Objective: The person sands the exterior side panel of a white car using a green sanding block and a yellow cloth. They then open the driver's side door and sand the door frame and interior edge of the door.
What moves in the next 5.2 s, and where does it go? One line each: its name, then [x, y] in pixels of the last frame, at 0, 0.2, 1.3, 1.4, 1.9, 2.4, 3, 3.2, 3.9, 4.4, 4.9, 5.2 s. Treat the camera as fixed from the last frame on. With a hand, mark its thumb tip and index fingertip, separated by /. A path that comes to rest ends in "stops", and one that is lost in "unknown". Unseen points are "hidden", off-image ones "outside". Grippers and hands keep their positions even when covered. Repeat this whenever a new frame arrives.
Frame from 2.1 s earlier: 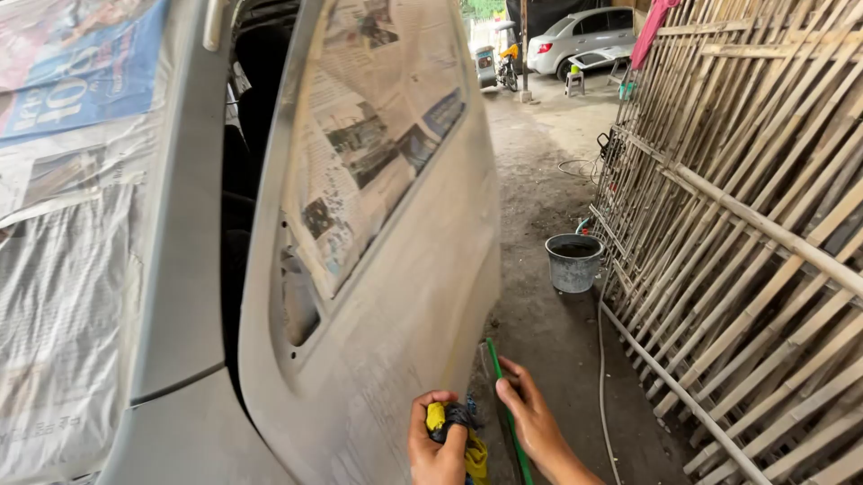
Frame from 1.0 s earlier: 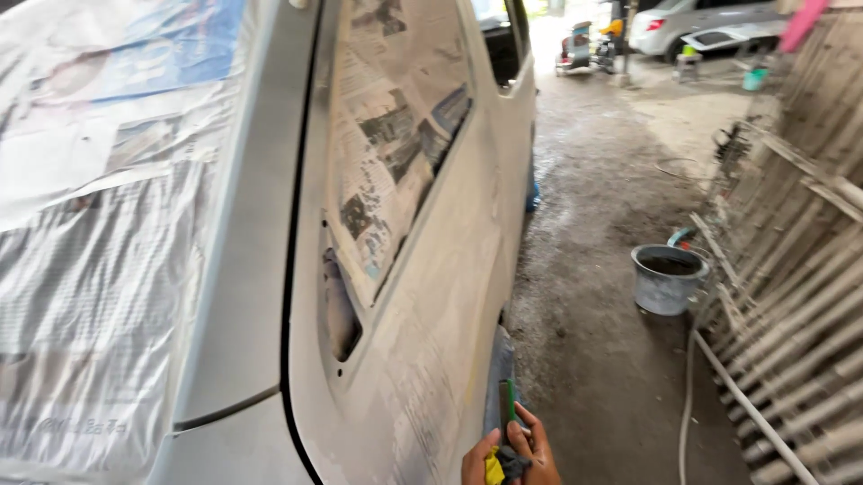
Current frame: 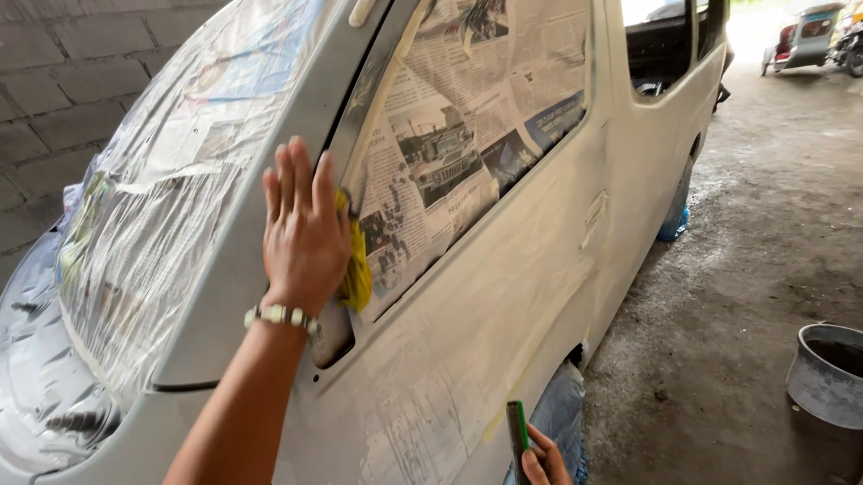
green sanding block: [519, 442] [525, 446] outside [406, 484] [358, 473] [234, 293] [225, 372] [276, 228] [301, 249] [330, 237] [342, 272] [242, 232]
yellow cloth: [355, 263] [384, 183] [339, 484] [343, 479] [277, 453] [189, 466] [93, 419] [91, 382] [191, 224] [257, 180] [261, 223] [115, 368]
left hand: [342, 205]/[325, 156] [374, 102]/[353, 56] [328, 459]/[300, 396] [335, 457]/[298, 392] [286, 434]/[214, 347] [192, 460]/[148, 398] [52, 405]/[12, 367] [86, 386]/[46, 345] [223, 225]/[205, 198] [275, 212]/[262, 173] [265, 253]/[263, 223] [139, 398]/[130, 355]
right hand: [528, 449]/[532, 427] [536, 453]/[539, 433] [410, 454]/[408, 410] [405, 445]/[406, 400] [356, 432]/[374, 378] [207, 317]/[196, 256] [187, 366]/[211, 282] [224, 249]/[234, 190] [258, 236]/[276, 174] [305, 236]/[316, 182] [331, 247]/[353, 197] [210, 239]/[193, 181]

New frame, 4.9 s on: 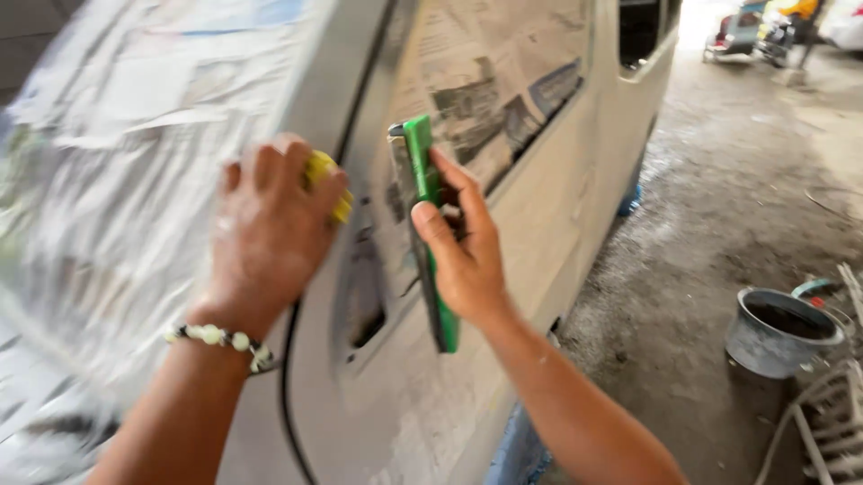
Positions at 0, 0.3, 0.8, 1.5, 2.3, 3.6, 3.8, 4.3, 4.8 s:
green sanding block: [427, 236] [318, 190] [211, 305] [203, 293] [284, 202] [261, 345] [232, 346] [297, 230] [268, 286]
yellow cloth: [328, 182] [181, 349] [78, 398] [46, 408] [113, 472] [54, 443] [60, 435] [88, 421] [163, 399]
left hand: [330, 216]/[332, 182] [208, 382]/[204, 333] [111, 417]/[63, 373] [77, 419]/[38, 376] outside/[96, 443] [95, 448]/[34, 412] [106, 443]/[58, 397] [120, 431]/[71, 389] [195, 419]/[151, 367]
right hand: [422, 207]/[435, 154] [275, 198]/[262, 127] [186, 280]/[174, 214] [184, 338]/[134, 290] [224, 236]/[204, 174] [257, 370]/[205, 338] [235, 385]/[178, 355] [269, 276]/[252, 223] [232, 285]/[212, 222]

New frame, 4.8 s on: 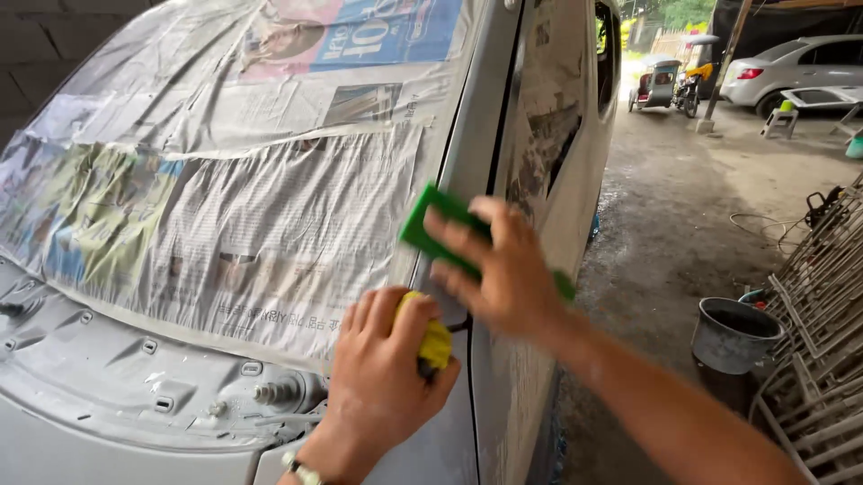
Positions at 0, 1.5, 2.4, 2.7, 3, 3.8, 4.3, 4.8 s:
green sanding block: [479, 249] [456, 271] [464, 199] [471, 287] [472, 344] [466, 397] [478, 351] [512, 328]
yellow cloth: [429, 337] [398, 246] [396, 253] [402, 257] [402, 261] [406, 265] [392, 318] [395, 328]
left hand: [446, 356]/[430, 305] [406, 229]/[395, 214] [400, 236]/[390, 220] [409, 235]/[396, 220] [405, 237]/[397, 221] [417, 252]/[406, 231] [399, 317]/[390, 291] [399, 316]/[388, 292]
right hand: [438, 253]/[435, 197] [441, 201]/[484, 155] [452, 160]/[491, 129] [449, 255]/[483, 209] [448, 321]/[484, 256] [445, 355]/[477, 282] [456, 342]/[481, 268] [493, 355]/[486, 288]

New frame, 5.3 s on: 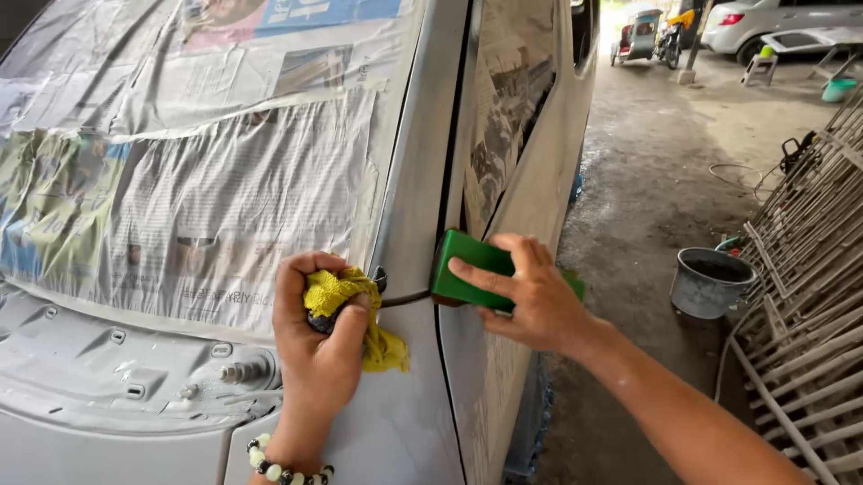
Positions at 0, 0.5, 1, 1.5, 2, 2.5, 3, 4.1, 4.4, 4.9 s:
green sanding block: [499, 278] [464, 278] [455, 263] [453, 208] [450, 291] [417, 269] [407, 390] [435, 320] [417, 357] [422, 172]
left hand: [358, 301]/[341, 272] [358, 295]/[338, 266] [355, 296]/[335, 264] [368, 298]/[349, 268] [363, 299]/[342, 268] [361, 302]/[340, 274] [356, 301]/[338, 277] [355, 306]/[345, 292] [360, 307]/[347, 289] [366, 311]/[354, 286]
right hand: [474, 312]/[447, 264] [449, 316]/[422, 274] [425, 273]/[426, 207] [411, 180]/[451, 129] [425, 310]/[468, 228] [384, 289]/[445, 212] [383, 373]/[437, 281] [402, 353]/[453, 258] [392, 334]/[447, 247] [387, 179]/[442, 121]

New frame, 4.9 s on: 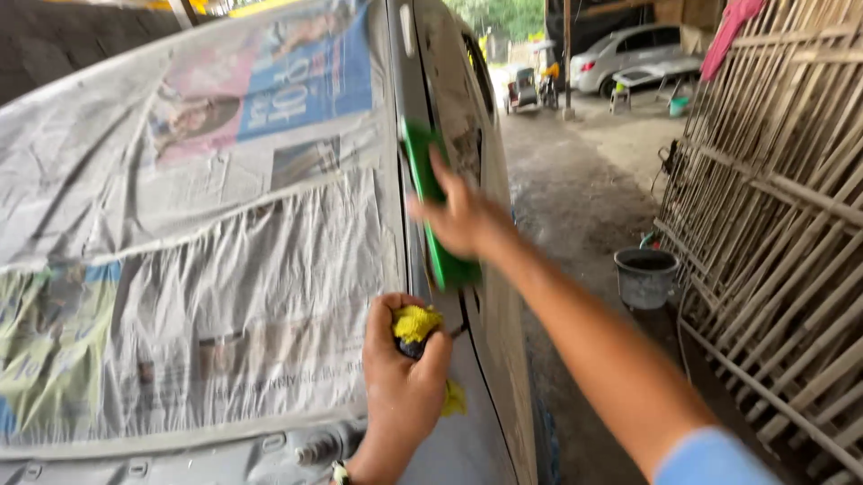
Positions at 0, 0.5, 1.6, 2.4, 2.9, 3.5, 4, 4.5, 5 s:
green sanding block: [437, 205] [441, 157] [485, 208] [540, 305] [539, 338] [534, 273] [492, 246] [474, 197] [479, 207]
yellow cloth: [418, 331] [427, 221] [441, 123] [485, 329] [487, 295] [486, 309] [471, 333] [468, 356] [469, 359]
left hand: [435, 335]/[418, 314] [438, 211]/[423, 199] [449, 139]/[436, 105] [487, 355]/[485, 299] [495, 314]/[467, 246] [482, 342]/[453, 269] [463, 362]/[440, 311] [447, 365]/[454, 327] [463, 380]/[451, 339]
right hand: [411, 216]/[442, 159] [410, 164]/[444, 113] [469, 200]/[480, 155] [540, 298]/[532, 244] [541, 338]/[525, 273] [534, 285]/[528, 214] [475, 280]/[463, 206] [457, 235]/[442, 169] [451, 265]/[423, 205]

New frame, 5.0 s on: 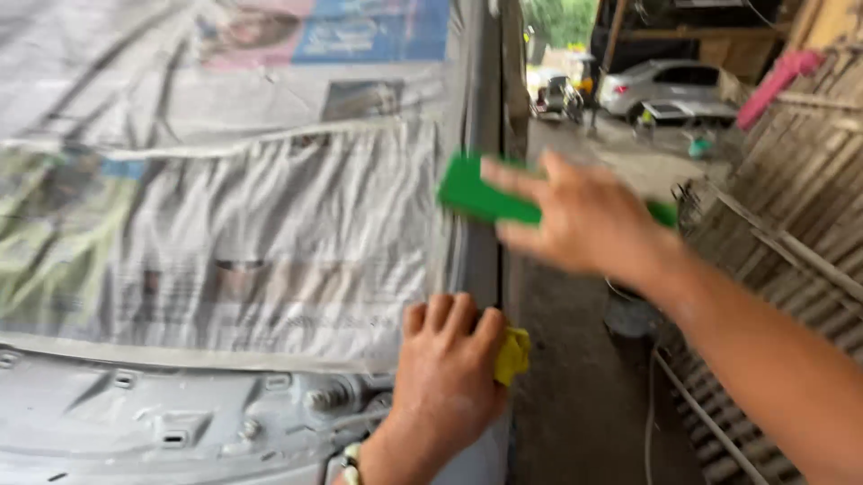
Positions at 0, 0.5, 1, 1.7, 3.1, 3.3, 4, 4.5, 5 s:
green sanding block: [546, 199] [531, 254] [506, 274] [509, 293] [572, 320] [582, 327] [520, 142] [496, 138] [513, 169]
yellow cloth: [511, 354] [514, 348] [389, 296] [412, 304] [519, 336] [508, 343] [510, 255] [505, 239] [510, 260]
left hand: [499, 375]/[496, 331] [515, 367]/[480, 325] [373, 293]/[373, 263] [406, 297]/[391, 241] [522, 336]/[520, 259] [516, 303]/[516, 225] [514, 246]/[493, 182] [507, 237]/[493, 194] [510, 248]/[503, 215]
right hand: [503, 254]/[483, 185] [499, 285]/[480, 211] [488, 301]/[477, 239] [495, 314]/[488, 251] [570, 294]/[556, 255] [579, 296]/[558, 257] [499, 137]/[519, 93] [471, 134]/[479, 71] [491, 152]/[514, 92]

